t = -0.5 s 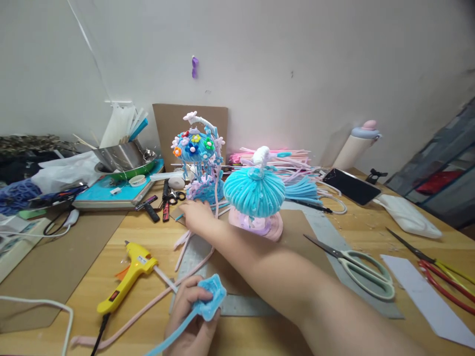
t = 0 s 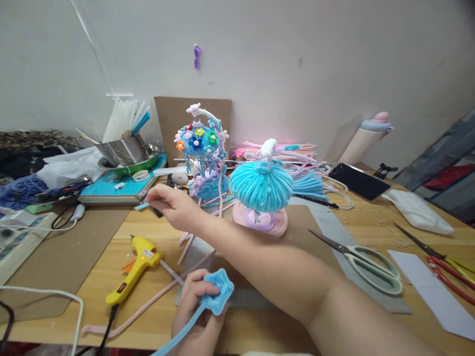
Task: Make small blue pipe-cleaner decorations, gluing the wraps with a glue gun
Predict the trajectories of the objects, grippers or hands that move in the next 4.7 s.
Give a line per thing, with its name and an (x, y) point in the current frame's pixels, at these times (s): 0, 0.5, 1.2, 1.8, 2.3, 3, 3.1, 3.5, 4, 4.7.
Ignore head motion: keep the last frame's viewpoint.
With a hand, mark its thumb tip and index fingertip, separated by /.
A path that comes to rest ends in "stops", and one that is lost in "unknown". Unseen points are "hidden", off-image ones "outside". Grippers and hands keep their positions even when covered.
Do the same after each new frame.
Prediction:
blue pipe-cleaner star with long tail: (217, 292) (239, 287) (268, 280) (265, 280) (267, 282) stops
short blue pipe-cleaner piece: (144, 206) (282, 297) (300, 272) (292, 276) (294, 282) (297, 293) (297, 295) (299, 291) (297, 285) (296, 291)
right hand: (150, 204)/(145, 205) (291, 293)/(275, 300) (301, 289)/(291, 284) (294, 291)/(284, 289) (293, 292)/(286, 296) (291, 294)/(289, 308) (291, 296)/(291, 310) (292, 292)/(292, 301) (296, 292)/(295, 298) (295, 300)/(289, 305)

